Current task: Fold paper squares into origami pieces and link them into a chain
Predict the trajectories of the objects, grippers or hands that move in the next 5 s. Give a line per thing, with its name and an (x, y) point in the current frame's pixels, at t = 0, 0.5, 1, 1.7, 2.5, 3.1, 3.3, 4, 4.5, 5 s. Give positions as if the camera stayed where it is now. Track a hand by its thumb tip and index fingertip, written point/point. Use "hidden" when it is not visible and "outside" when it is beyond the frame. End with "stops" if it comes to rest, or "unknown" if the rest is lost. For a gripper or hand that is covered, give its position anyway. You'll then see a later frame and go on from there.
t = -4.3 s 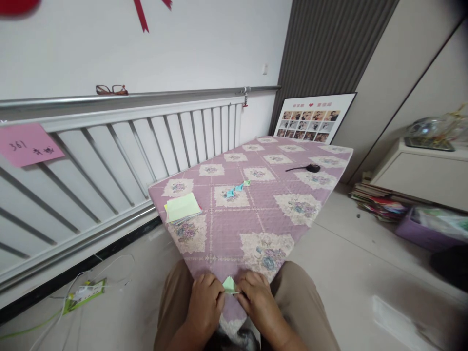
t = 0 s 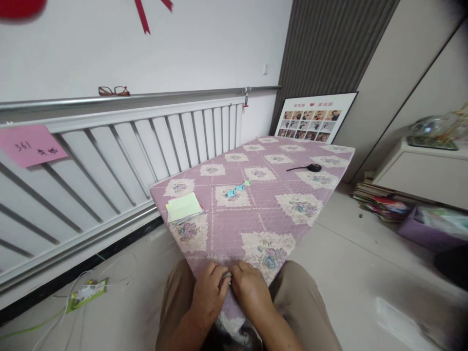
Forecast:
small green origami piece: (229, 278) (233, 275) (233, 285) (232, 283) (231, 285) (230, 289) (230, 289) (231, 285) stops
left hand: (224, 277)/(229, 276) (228, 279)/(232, 276) (223, 283)/(231, 281) (224, 295)/(232, 287) (220, 303)/(234, 289) (222, 295)/(229, 289) (224, 294)/(230, 291) (225, 289)/(229, 290) (223, 286)/(227, 289) (223, 282)/(225, 289)
right hand: (236, 275)/(233, 278) (237, 276)/(234, 281) (240, 280)/(235, 282) (239, 291)/(231, 289) (237, 278)/(235, 282) (238, 293)/(232, 290) (238, 292)/(232, 290) (237, 288)/(235, 289) (233, 288)/(229, 284) (233, 287)/(232, 287)

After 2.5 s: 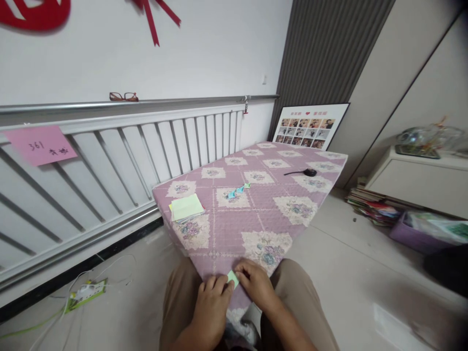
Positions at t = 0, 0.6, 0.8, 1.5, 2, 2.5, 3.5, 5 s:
left hand: (223, 295)/(235, 283) (224, 288)/(231, 283) (227, 287)/(232, 284) (227, 283)/(231, 284) (225, 281)/(229, 283) (225, 277)/(227, 283) (223, 276)/(222, 280) (229, 274)/(231, 279)
right hand: (238, 272)/(236, 276) (239, 286)/(233, 283) (239, 285)/(234, 283) (238, 282)/(236, 282) (234, 282)/(231, 278) (234, 281)/(234, 281) (236, 271)/(239, 278) (237, 271)/(235, 272)

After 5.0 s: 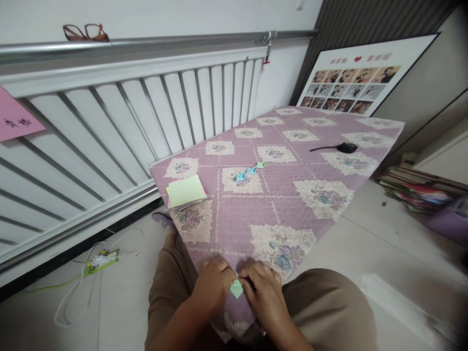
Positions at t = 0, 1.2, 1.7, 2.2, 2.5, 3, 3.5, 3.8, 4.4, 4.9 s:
small green origami piece: (236, 288) (237, 277) stops
left hand: (234, 278)/(235, 282) (232, 279)/(240, 277) (231, 275)/(234, 277) (230, 270)/(234, 274) (232, 275)/(231, 277) (230, 287)/(237, 276) (233, 291)/(238, 277) (231, 290)/(238, 276) (230, 270)/(234, 274) (233, 275)/(236, 275)
right hand: (244, 277)/(241, 279) (242, 277)/(240, 280) (243, 274)/(241, 278) (243, 269)/(241, 272) (241, 272)/(244, 280) (246, 282)/(237, 274) (250, 289)/(237, 276) (250, 289)/(238, 276) (248, 282)/(243, 274) (245, 274)/(242, 274)

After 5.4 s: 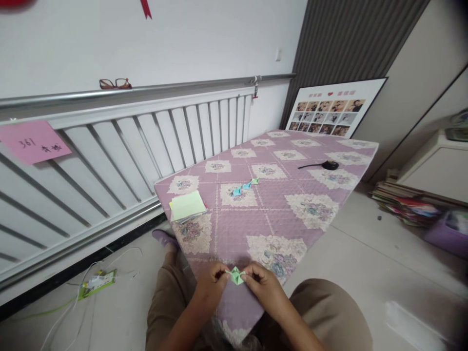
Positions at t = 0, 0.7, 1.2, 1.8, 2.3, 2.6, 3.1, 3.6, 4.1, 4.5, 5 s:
small green origami piece: (236, 276) (238, 274) (234, 277) (231, 278) (235, 259) (235, 221) (232, 198) stops
left hand: (226, 274)/(229, 276) (224, 276)/(228, 279) (226, 282)/(231, 281) (225, 281)/(232, 277) (223, 263)/(227, 263) (227, 225)/(230, 225) (226, 202)/(227, 201) (226, 201)/(226, 200) (225, 204)/(224, 198) (217, 219)/(221, 215) (192, 215)/(193, 212)
right hand: (242, 273)/(244, 280) (249, 272)/(250, 279) (243, 278)/(238, 277) (237, 270)/(232, 272) (262, 244)/(256, 234) (265, 233)/(263, 227) stops

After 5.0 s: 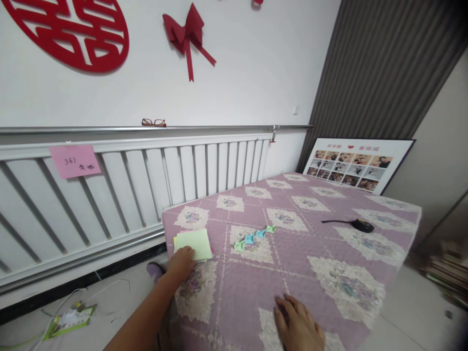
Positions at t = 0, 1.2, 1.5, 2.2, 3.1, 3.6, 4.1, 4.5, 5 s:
light green paper square: (194, 245) (235, 302) (246, 319) (244, 313) (246, 311) (247, 310) (244, 310) stops
left hand: (194, 261)/(195, 257) (231, 328)/(237, 331) (238, 350)/(246, 331) (221, 325)/(225, 329) (224, 317)/(236, 309) (226, 319)/(237, 312) (226, 315)/(227, 293) (226, 312)/(228, 294) (221, 294)/(223, 287)
right hand: (280, 309)/(277, 300) (270, 326)/(259, 299) (273, 340)/(258, 330) (264, 327)/(262, 331) (264, 313)/(271, 327) (248, 335)/(240, 324) (262, 346)/(253, 328) (256, 334)/(251, 323) (240, 327)/(235, 319)

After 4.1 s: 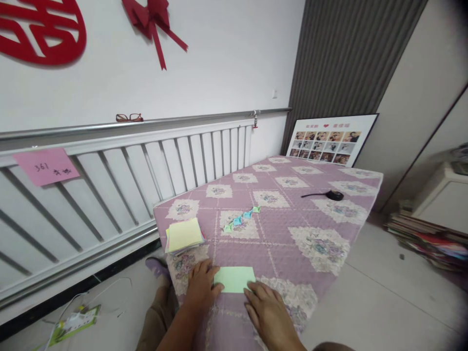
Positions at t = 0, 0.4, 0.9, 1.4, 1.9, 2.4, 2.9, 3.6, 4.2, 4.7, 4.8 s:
left hand: (218, 286)/(219, 268) (219, 283)/(220, 268) (213, 269)/(215, 264) (208, 273)/(210, 277) (202, 275)/(206, 271) (207, 300)/(213, 287) (209, 293)/(210, 296) (209, 288)/(207, 294) (213, 288)/(218, 285) (217, 303)/(225, 295) (211, 305)/(220, 297)
right hand: (250, 303)/(242, 291) (244, 295)/(240, 287) (231, 293)/(226, 287) (231, 301)/(222, 288) (226, 304)/(221, 291) (229, 300)/(225, 301) (229, 291)/(230, 296) (230, 290)/(233, 296) (235, 290)/(234, 292) (227, 300)/(224, 302) (228, 302)/(224, 303)

